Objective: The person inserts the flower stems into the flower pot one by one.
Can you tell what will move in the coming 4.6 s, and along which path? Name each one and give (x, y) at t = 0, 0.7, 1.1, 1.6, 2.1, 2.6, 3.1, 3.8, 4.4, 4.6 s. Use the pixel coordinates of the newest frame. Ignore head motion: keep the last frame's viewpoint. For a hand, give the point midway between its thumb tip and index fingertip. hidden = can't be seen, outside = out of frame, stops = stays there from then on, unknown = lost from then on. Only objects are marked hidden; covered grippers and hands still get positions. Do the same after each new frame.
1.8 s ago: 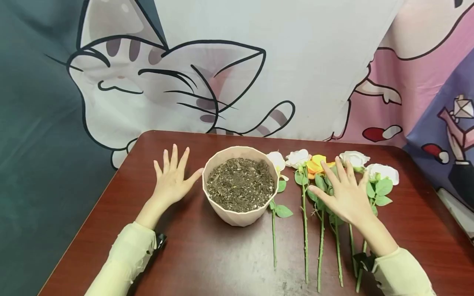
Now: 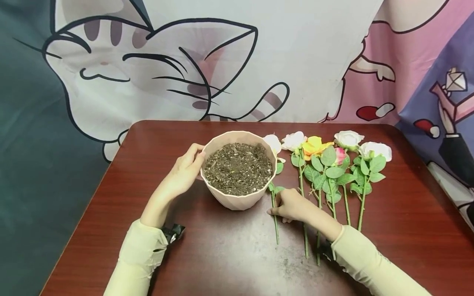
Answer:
pale peach rose: (273, 189) (277, 182) (288, 162) (333, 123) (325, 74) (259, 79) (227, 96) (211, 109) stops
right hand: (272, 214) (276, 209) (283, 201) (308, 170) (291, 124) (238, 126) (227, 143) (222, 152) (218, 151) (220, 148)

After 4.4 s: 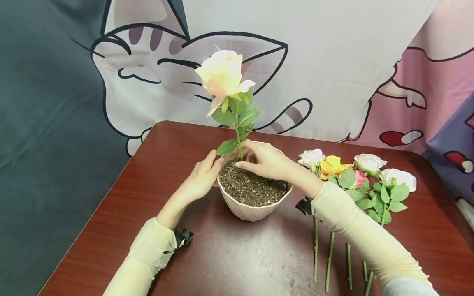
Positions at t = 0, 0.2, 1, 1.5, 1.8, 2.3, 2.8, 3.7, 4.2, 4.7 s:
long-stemmed blush white rose: (315, 221) (315, 221) (315, 221) (315, 221) (315, 221) (315, 221) (315, 221) (325, 206) (328, 197) (334, 178)
right hand: (236, 158) (239, 155) (301, 156) (329, 195) (326, 211) (317, 227) (316, 227) (320, 228) (322, 223) (324, 209)

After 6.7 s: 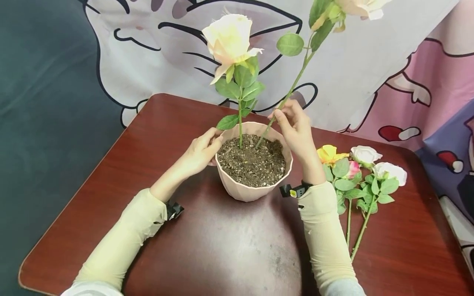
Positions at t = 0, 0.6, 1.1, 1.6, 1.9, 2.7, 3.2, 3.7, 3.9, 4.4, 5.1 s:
long-stemmed blush white rose: (300, 76) (280, 79) (278, 81) (281, 82) (279, 81) (284, 83) stops
yellow-orange rose: (333, 174) (333, 174) (333, 174) (333, 174) (333, 174) (333, 174) (333, 174) (333, 174) (333, 174) (333, 174) (331, 201)
right hand: (276, 110) (265, 120) (262, 128) (259, 127) (261, 124) (292, 117) (324, 158) (334, 195) (331, 203) (325, 213) (326, 218)

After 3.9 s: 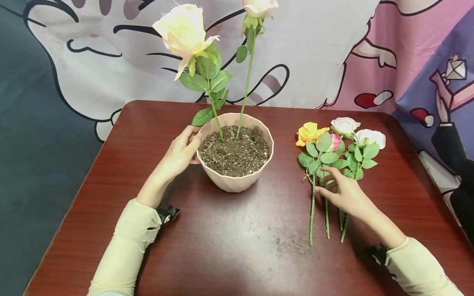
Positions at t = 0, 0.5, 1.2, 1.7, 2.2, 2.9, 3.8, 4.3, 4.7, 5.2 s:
yellow-orange rose: (314, 178) (314, 178) (315, 179) (321, 173) (323, 158) (338, 122) (339, 81) (311, 64) (293, 65) (267, 79)
right hand: (318, 180) (314, 191) (316, 195) (322, 192) (325, 178) (327, 151) (304, 126) (278, 108) (258, 106) (239, 115)

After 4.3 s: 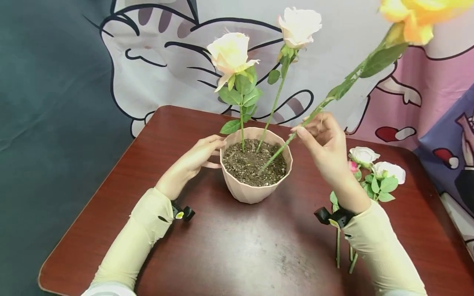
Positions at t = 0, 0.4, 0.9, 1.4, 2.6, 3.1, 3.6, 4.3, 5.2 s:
yellow-orange rose: (337, 92) (321, 91) (295, 100) (256, 110) (224, 113) stops
right hand: (302, 126) (284, 122) (265, 128) (247, 134) (231, 140) (231, 146) (262, 146) (330, 171) (340, 215)

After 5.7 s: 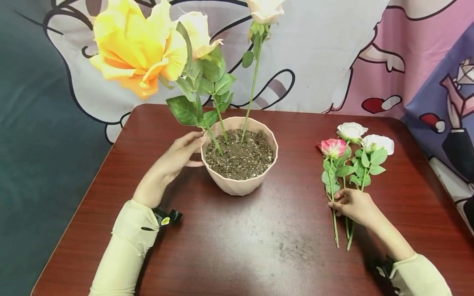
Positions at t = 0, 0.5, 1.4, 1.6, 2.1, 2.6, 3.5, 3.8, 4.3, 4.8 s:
bright pink rose: (332, 187) (332, 188) (331, 174) (327, 164) (352, 125) (344, 89) (267, 96) (243, 97) (236, 107) (233, 110)
right hand: (332, 204) (332, 205) (332, 197) (328, 192) (335, 160) (313, 122) (252, 125) (243, 129) (241, 133) (236, 141)

